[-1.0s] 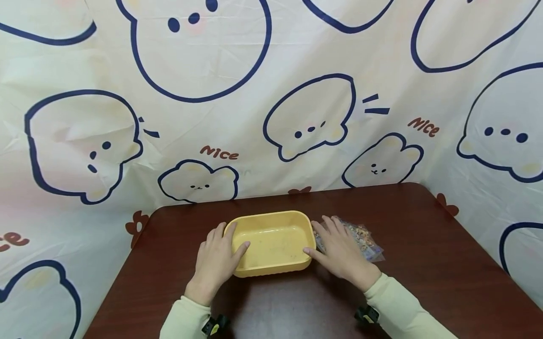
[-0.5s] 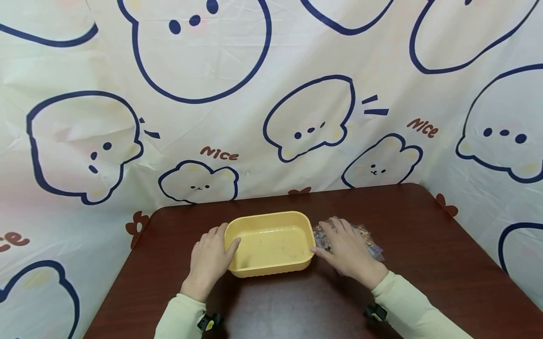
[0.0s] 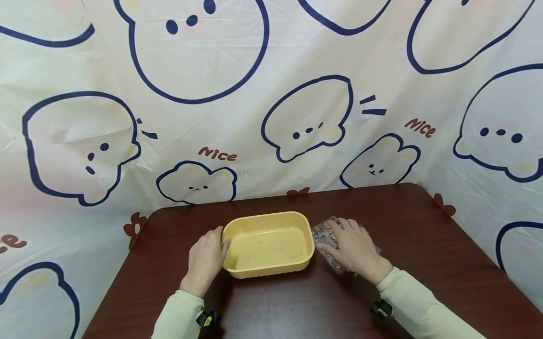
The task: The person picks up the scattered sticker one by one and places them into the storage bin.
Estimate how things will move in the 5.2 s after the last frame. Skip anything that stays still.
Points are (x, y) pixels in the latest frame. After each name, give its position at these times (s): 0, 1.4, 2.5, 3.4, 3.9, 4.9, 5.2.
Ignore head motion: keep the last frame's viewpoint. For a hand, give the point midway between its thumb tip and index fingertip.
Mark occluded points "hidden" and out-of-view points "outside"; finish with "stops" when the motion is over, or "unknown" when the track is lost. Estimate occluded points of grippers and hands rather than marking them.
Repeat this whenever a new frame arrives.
right hand: (317, 233) (340, 227) (349, 242) (351, 240) (353, 236) (357, 235) (359, 233)

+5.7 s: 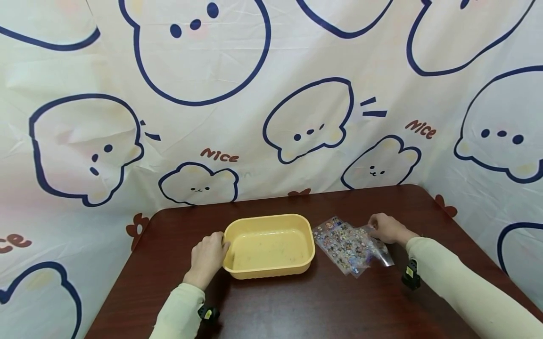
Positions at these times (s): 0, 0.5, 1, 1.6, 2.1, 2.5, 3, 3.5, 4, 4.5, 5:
clear sticker sheet: (368, 245) (366, 244) (361, 237) (357, 228) (353, 223) (347, 224) (336, 224) (325, 228) (315, 229) (307, 231) (302, 232)
right hand: (365, 230) (369, 231) (371, 225) (368, 219) (363, 215) (357, 214) (347, 214) (335, 217) (326, 220) (316, 220) (309, 218)

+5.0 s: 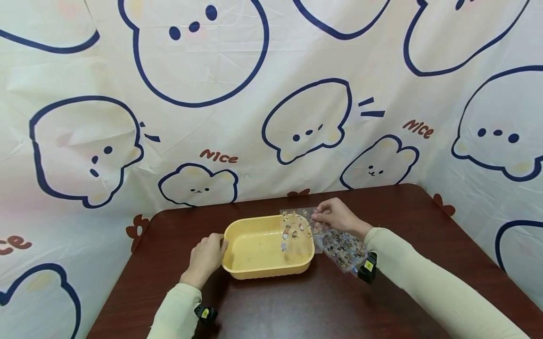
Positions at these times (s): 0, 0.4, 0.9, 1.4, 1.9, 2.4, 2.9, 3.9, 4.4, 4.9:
clear sticker sheet: (301, 232) (296, 232) (291, 233) (285, 236) (284, 239) (283, 245) stops
right hand: (308, 218) (305, 219) (299, 222) (291, 226) (288, 230) (287, 233) (289, 234) stops

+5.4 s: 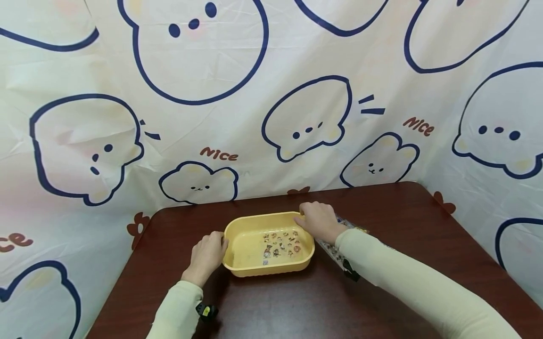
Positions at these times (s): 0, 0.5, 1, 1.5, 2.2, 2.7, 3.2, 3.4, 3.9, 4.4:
right hand: (293, 218) (299, 215) (308, 213) (316, 214) (329, 220) (333, 224) (338, 231) (338, 233) stops

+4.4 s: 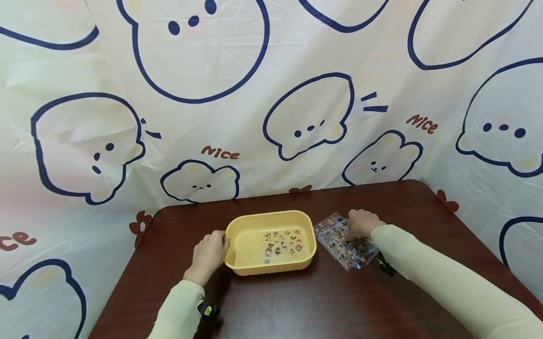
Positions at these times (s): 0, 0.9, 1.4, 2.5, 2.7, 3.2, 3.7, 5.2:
clear sticker sheet: (355, 243) (355, 242) (355, 242) (353, 236) (354, 234) (357, 234) (355, 234) (358, 231)
right hand: (341, 234) (343, 235) (343, 235) (348, 225) (348, 225) (350, 222) (357, 224) (362, 222)

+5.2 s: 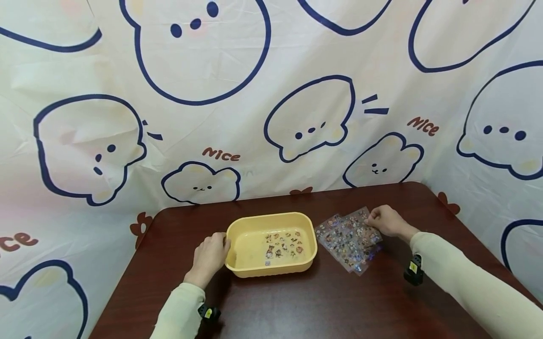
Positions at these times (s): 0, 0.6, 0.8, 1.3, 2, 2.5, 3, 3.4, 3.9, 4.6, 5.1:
clear sticker sheet: (359, 233) (358, 229) (358, 226) (357, 220) (352, 215) (344, 216) (337, 218) (327, 221) (317, 223) (305, 225) (298, 226)
right hand: (363, 224) (362, 220) (362, 218) (364, 214) (360, 209) (351, 210) (345, 212) (336, 214) (325, 216) (313, 219) (307, 220)

